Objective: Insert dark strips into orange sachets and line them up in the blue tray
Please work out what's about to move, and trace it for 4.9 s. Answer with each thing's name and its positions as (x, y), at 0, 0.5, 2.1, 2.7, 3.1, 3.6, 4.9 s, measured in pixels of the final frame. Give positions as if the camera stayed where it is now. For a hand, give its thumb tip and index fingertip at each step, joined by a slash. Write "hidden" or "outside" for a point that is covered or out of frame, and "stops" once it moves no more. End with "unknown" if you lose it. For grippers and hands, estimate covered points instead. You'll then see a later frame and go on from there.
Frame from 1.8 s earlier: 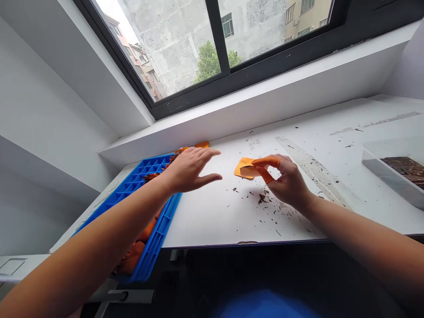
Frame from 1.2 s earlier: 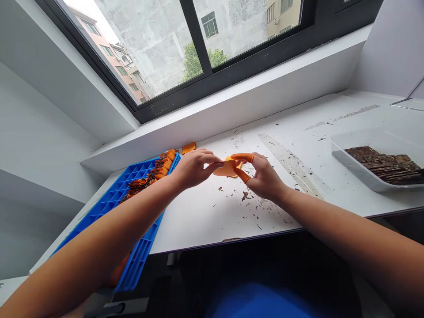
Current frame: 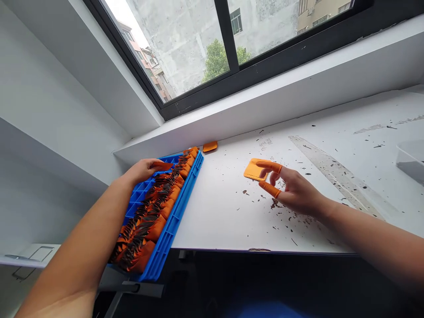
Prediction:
orange sachet: (256, 170) (256, 170) (256, 170) (268, 164) (256, 152) (284, 160) (268, 161)
right hand: (261, 182)/(255, 164) (260, 185)/(254, 168) (264, 181)/(258, 161) (276, 163)/(282, 141) (274, 163)/(282, 141) (274, 157)/(274, 157) (272, 160)/(275, 152)

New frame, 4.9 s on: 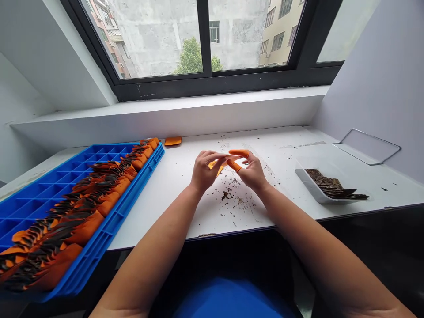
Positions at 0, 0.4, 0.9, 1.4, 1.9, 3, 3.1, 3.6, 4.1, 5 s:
orange sachet: (223, 158) (226, 158) (232, 168) (224, 166) (230, 170) (225, 168) (226, 169) (223, 168) (225, 174) (229, 167)
left hand: (225, 158)/(227, 155) (225, 156)/(226, 157) (241, 180)/(233, 159) (229, 174)/(223, 163) (238, 177)/(230, 164) (230, 174)/(221, 164) (232, 175)/(223, 166) (230, 178)/(223, 168) (228, 184)/(222, 166) (233, 177)/(229, 156)
right hand: (227, 160)/(230, 153) (230, 154)/(231, 154) (225, 164)/(238, 166) (225, 161)/(227, 164) (222, 166)/(237, 168) (220, 169)/(227, 172) (220, 171)/(231, 173) (223, 168)/(226, 173) (226, 181)/(226, 180) (226, 174)/(230, 172)

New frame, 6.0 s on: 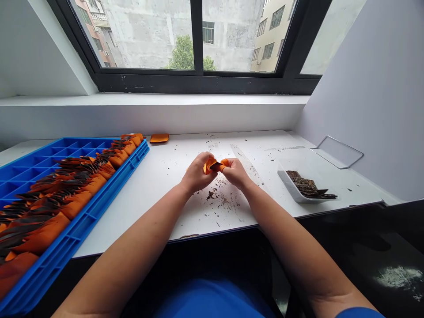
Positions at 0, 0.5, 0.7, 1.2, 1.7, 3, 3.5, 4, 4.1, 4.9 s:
orange sachet: (213, 166) (203, 165) (203, 163) (203, 162) (203, 161) (208, 160) (205, 155) (207, 160) (208, 163) (214, 160)
dark strip: hidden hidden hidden hidden (292, 168) (213, 157) (211, 152) hidden hidden hidden
left hand: (212, 170)/(212, 165) (209, 167)/(205, 164) (209, 167)/(206, 165) (212, 168)/(212, 159) (212, 166)/(211, 158) (214, 166)/(208, 154) (201, 158)/(207, 143) (207, 162)/(215, 151) (208, 163)/(216, 155) (211, 159)/(210, 161)
right hand: (214, 168)/(226, 171) (221, 155)/(224, 162) (270, 150)/(271, 147) (290, 177)/(286, 169) (294, 171)/(297, 164) (211, 167)/(216, 167) (213, 171)/(215, 159) (209, 173)/(205, 166) (209, 175)/(205, 168) (220, 158)/(224, 161)

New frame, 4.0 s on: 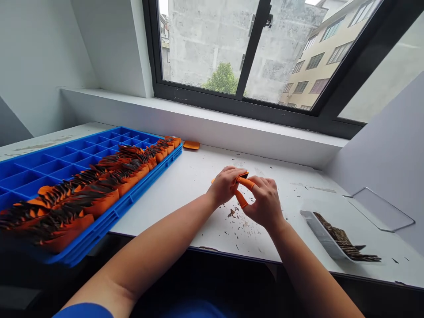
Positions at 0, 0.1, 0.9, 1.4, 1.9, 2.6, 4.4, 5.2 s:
orange sachet: (240, 177) (239, 179) (245, 179) (244, 181) (245, 181) (235, 160) hidden hidden
left hand: (238, 178)/(248, 170) (238, 179)/(248, 174) (243, 176)/(241, 178) (240, 179)/(239, 178) (243, 180)/(241, 180) (231, 155)/(230, 156) (160, 146)/(153, 158) (182, 121)/(173, 119)
right hand: (240, 190)/(237, 182) (240, 191)/(236, 183) (253, 179)/(254, 182) (253, 181)/(253, 181) (252, 182)/(251, 182) (251, 180)/(249, 177) unknown

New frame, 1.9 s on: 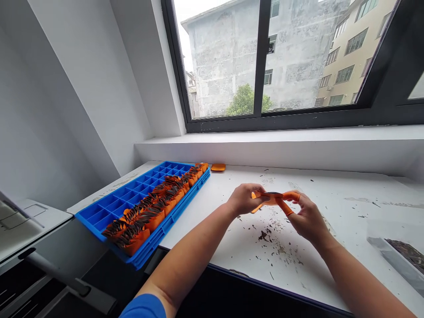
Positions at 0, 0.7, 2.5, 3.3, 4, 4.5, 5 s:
orange sachet: (272, 199) (256, 178) hidden hidden hidden hidden hidden
orange sachet: (256, 205) (256, 205) (256, 205) (256, 205) (253, 199) (276, 192) (267, 195)
left hand: (269, 198)/(267, 198) (251, 174)/(250, 175) (192, 172)/(188, 182) (207, 150)/(200, 149) (259, 202)/(257, 193) (278, 188)/(273, 188) (262, 186)/(258, 183)

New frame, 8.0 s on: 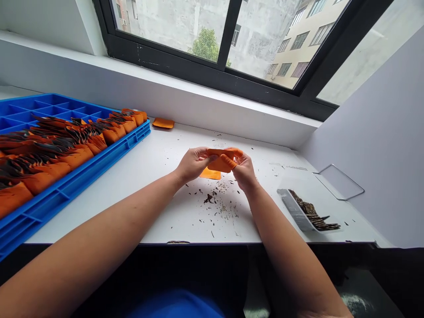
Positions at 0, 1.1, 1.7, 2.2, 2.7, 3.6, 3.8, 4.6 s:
orange sachet: (220, 161) (214, 163) (215, 160) (211, 161) (212, 160) (214, 160) (215, 163) (224, 163)
left hand: (219, 155)/(220, 156) (214, 172)/(213, 161) (224, 172)/(215, 148) (223, 172)/(209, 158) (217, 172)/(211, 152) (223, 167)/(214, 151) (214, 148)/(213, 149) (227, 174)/(224, 158)
right hand: (221, 155)/(224, 154) (218, 157)/(214, 162) (212, 163)/(222, 166) (213, 163)/(217, 168) (216, 166)/(217, 166) (220, 166)/(224, 165) (220, 171)/(222, 168) (221, 168)/(222, 162)

